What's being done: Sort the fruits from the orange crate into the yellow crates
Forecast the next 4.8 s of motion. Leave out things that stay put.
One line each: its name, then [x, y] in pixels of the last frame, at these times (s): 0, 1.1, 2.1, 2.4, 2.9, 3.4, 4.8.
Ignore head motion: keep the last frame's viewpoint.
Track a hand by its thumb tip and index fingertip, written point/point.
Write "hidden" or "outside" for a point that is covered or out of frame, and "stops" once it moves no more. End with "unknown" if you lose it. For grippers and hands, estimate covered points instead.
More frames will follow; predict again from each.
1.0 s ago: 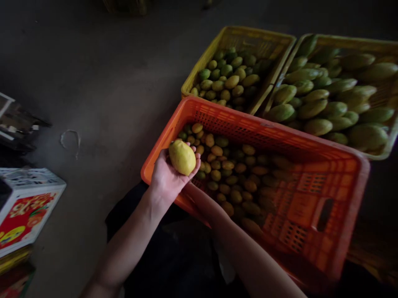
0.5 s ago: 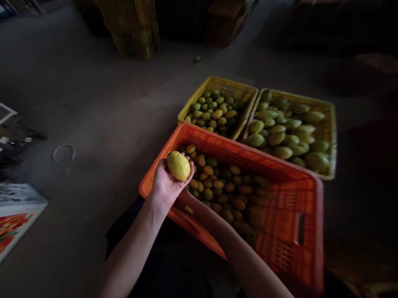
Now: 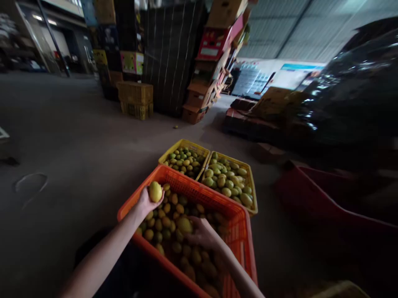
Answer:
yellow oval fruit: [155, 191] [199, 198] [207, 200] [207, 201] [207, 203] [212, 200] [210, 203]
yellow-green oval fruit: [185, 225] [235, 220] [227, 214] [226, 214] [227, 215] [235, 213] [232, 219]
left hand: [152, 185]/[157, 183] [195, 188]/[206, 197] [203, 192]/[206, 194] [201, 192]/[207, 196] [202, 194]/[206, 197] [216, 209]/[209, 191] [203, 195]/[211, 198]
right hand: [189, 236]/[187, 221] [237, 211]/[231, 215] [231, 210]/[222, 210] [229, 210]/[219, 211] [232, 211]/[220, 213] [232, 218]/[242, 214] [237, 212]/[230, 212]

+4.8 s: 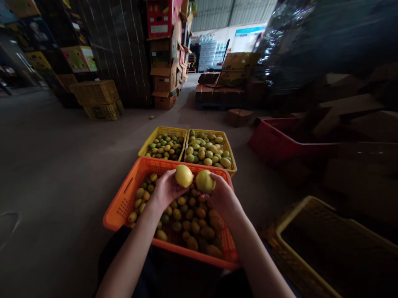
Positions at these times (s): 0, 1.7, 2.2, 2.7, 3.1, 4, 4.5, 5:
yellow oval fruit: [183, 175] [172, 184] [177, 192] [174, 197] [207, 183] [198, 194] [193, 189] [196, 192]
yellow-green oval fruit: [205, 181] [206, 190] [183, 178] [181, 177] [168, 179] [177, 188] [169, 181] [159, 186]
left hand: [175, 170]/[184, 170] [167, 173]/[175, 169] [172, 178]/[179, 176] [173, 171]/[181, 168] [164, 167]/[171, 169] [175, 174]/[183, 183] [165, 174]/[173, 174] [158, 178]/[163, 172]
right hand: [208, 174]/[202, 176] [211, 181]/[204, 179] [170, 196]/[174, 181] [169, 201]/[172, 184] [213, 173]/[206, 174] [207, 178]/[193, 183] [198, 180]/[193, 180] [196, 179]/[191, 178]

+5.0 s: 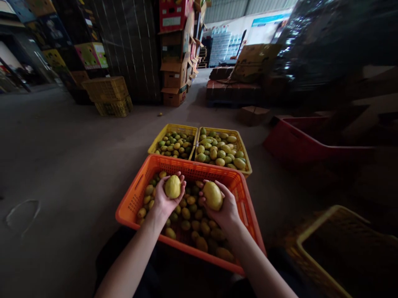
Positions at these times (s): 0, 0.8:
yellow-green oval fruit: [173, 186] [182, 186]

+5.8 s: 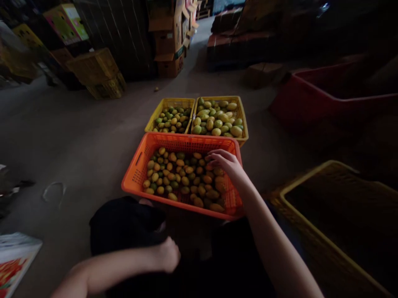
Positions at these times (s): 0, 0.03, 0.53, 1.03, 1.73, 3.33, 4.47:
yellow fruit with green tip: hidden hidden hidden hidden [171, 162] [166, 154] [176, 157]
small yellow fruit: hidden hidden hidden hidden hidden [182, 148] [197, 154]
right hand: [212, 153]/[209, 154] [211, 153]/[209, 154] [208, 164]/[208, 164] [208, 172]/[209, 171] [203, 180]/[204, 175] [185, 148]/[184, 137] [202, 143]/[191, 151]

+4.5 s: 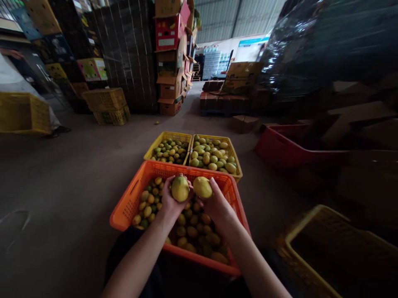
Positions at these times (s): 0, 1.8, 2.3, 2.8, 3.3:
yellow fruit with green tip: [180, 188] [183, 186] [189, 195] [184, 195] [203, 184]
small yellow fruit: [202, 187] [199, 191] [203, 185] [195, 185] [186, 179]
left hand: [176, 177]/[180, 175] [177, 180]/[184, 175] [185, 180]/[191, 173] [181, 183]/[188, 180] [188, 176]/[188, 172]
right hand: [208, 177]/[195, 184] [204, 180]/[194, 188] [199, 183]/[199, 175] [175, 201]/[184, 183] [194, 187]/[203, 172]

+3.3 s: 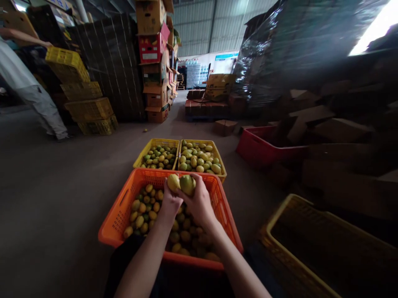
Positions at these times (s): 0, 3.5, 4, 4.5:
yellow fruit with green tip: [188, 185] hidden [194, 195] [201, 199]
small yellow fruit: [173, 182] [166, 191] [167, 190] [175, 194]
left hand: [175, 179]/[175, 175] [161, 184]/[165, 184] [163, 184]/[169, 183] [167, 179]/[176, 184]

